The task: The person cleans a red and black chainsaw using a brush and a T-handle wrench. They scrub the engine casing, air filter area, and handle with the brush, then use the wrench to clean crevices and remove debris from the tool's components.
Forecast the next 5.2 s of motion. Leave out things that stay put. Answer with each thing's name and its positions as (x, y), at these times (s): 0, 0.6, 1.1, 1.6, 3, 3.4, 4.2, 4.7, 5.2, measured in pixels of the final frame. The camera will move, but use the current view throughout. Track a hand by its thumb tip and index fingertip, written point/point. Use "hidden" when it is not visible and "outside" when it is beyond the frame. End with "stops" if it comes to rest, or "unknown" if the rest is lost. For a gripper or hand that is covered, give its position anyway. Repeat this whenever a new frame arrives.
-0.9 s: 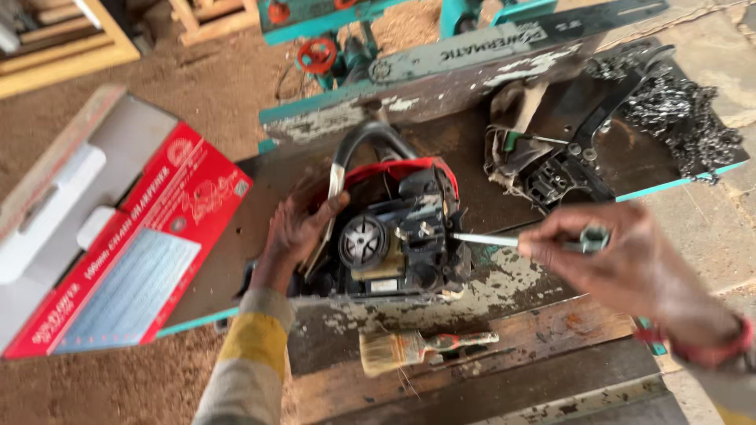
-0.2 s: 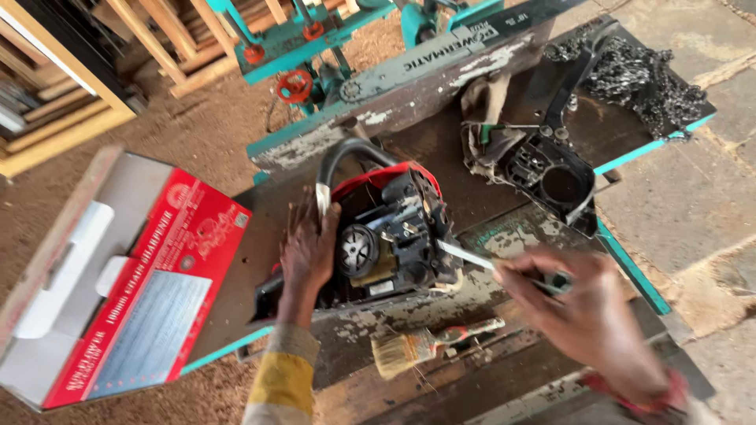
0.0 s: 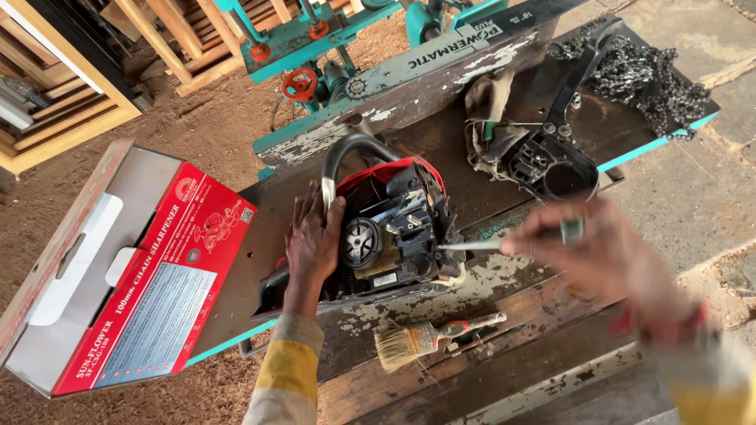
metal T-handle wrench: (510, 244) (485, 186) (481, 187) (485, 183) (544, 277) (473, 327) (466, 320) (471, 314) (460, 323)
right hand: (508, 236)/(507, 236) (491, 192)/(488, 186) (491, 193)/(490, 189) (487, 200)/(487, 192) (556, 296)/(553, 273) (481, 343)/(480, 321) (478, 344)/(476, 335) (481, 335)/(481, 327) (467, 348)/(467, 338)

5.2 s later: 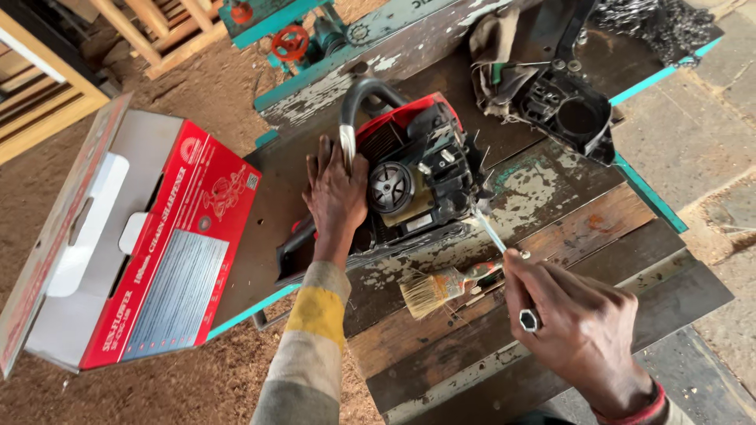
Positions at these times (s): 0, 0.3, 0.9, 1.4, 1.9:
metal T-handle wrench: (504, 253) (501, 259) (541, 248) (543, 245) (520, 250)
right hand: (513, 276)/(514, 265) (506, 284)/(510, 271) (547, 261)/(545, 249) (552, 254)/(552, 238) (526, 264)/(524, 244)

